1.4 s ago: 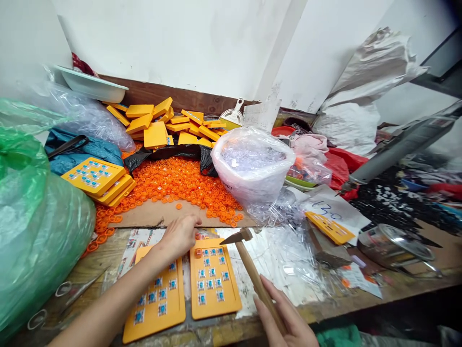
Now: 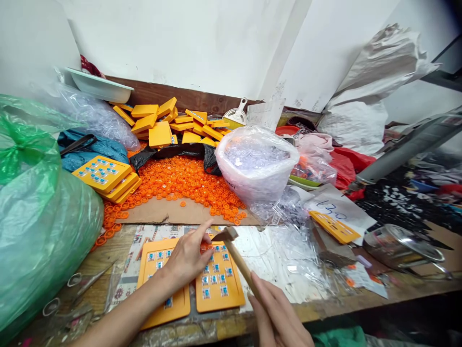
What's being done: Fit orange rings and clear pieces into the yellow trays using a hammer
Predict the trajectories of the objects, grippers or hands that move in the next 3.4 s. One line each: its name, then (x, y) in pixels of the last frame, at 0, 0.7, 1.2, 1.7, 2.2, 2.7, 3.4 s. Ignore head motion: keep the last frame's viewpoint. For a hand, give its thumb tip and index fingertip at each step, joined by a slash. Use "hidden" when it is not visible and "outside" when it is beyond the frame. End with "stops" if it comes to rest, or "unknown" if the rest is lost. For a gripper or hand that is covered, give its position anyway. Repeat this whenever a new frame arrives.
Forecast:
wooden-handled hammer: (245, 273) (259, 269) (259, 272) (262, 269) (265, 267) (267, 273) (268, 269)
orange ring: hidden hidden (214, 234) (215, 244) stops
left hand: (209, 247)/(214, 221) (189, 208)/(193, 207) (209, 234)/(219, 221) (216, 248)/(219, 220) (222, 217)/(218, 218) (223, 242)/(229, 224) (220, 221)/(222, 217)
right hand: (258, 301)/(252, 276) (261, 284)/(263, 268) (261, 289)/(262, 271) unknown

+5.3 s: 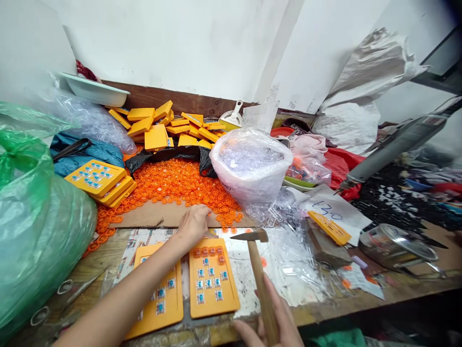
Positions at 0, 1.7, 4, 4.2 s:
yellow tray: (213, 278) (212, 269) stops
left hand: (210, 218)/(213, 220) (207, 264)/(212, 240) (193, 276)/(199, 239) (194, 239)/(201, 230)

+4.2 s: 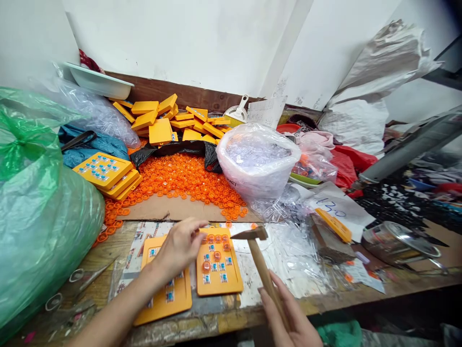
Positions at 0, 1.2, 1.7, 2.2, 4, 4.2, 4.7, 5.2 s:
wooden-handled hammer: (264, 275) hidden hidden (280, 283) (281, 279) (279, 276) (286, 278) (291, 291)
left hand: (201, 233)/(208, 224) (211, 268)/(219, 242) (210, 266)/(215, 238) (213, 237)/(212, 228) (227, 233)/(231, 232) (236, 226)/(235, 226) (239, 228)/(235, 222) (205, 214)/(202, 209)

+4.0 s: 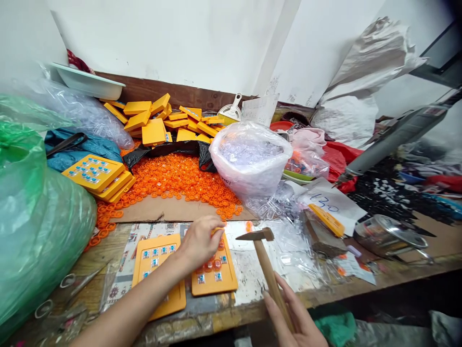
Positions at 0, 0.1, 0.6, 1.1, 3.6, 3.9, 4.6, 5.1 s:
wooden-handled hammer: (269, 276) (267, 273) (272, 275) (275, 282) (258, 281) (249, 264) (265, 289) (265, 289)
yellow tray: (212, 264) (212, 264) (212, 264) (212, 264) (211, 260) (211, 259) (212, 273) (212, 295)
orange ring: hidden hidden hidden (193, 211) (197, 277) (193, 336) stops
left hand: (221, 232)/(226, 231) (231, 225)/(230, 225) (234, 226)/(230, 221) (200, 214)/(197, 209) (195, 281)/(199, 252) (196, 256)/(189, 232) (206, 260)/(204, 243) (191, 273)/(196, 259)
right hand: (269, 295)/(271, 278) (266, 288)/(270, 272) (268, 287)/(274, 271) (268, 288)/(274, 270) (264, 300)/(261, 274) (255, 277)/(246, 259) (295, 266)/(282, 255) (255, 266)/(247, 246)

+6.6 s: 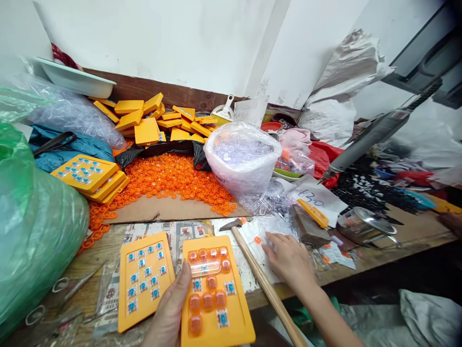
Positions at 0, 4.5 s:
right hand: (270, 243)/(265, 236) (128, 203)/(125, 198)

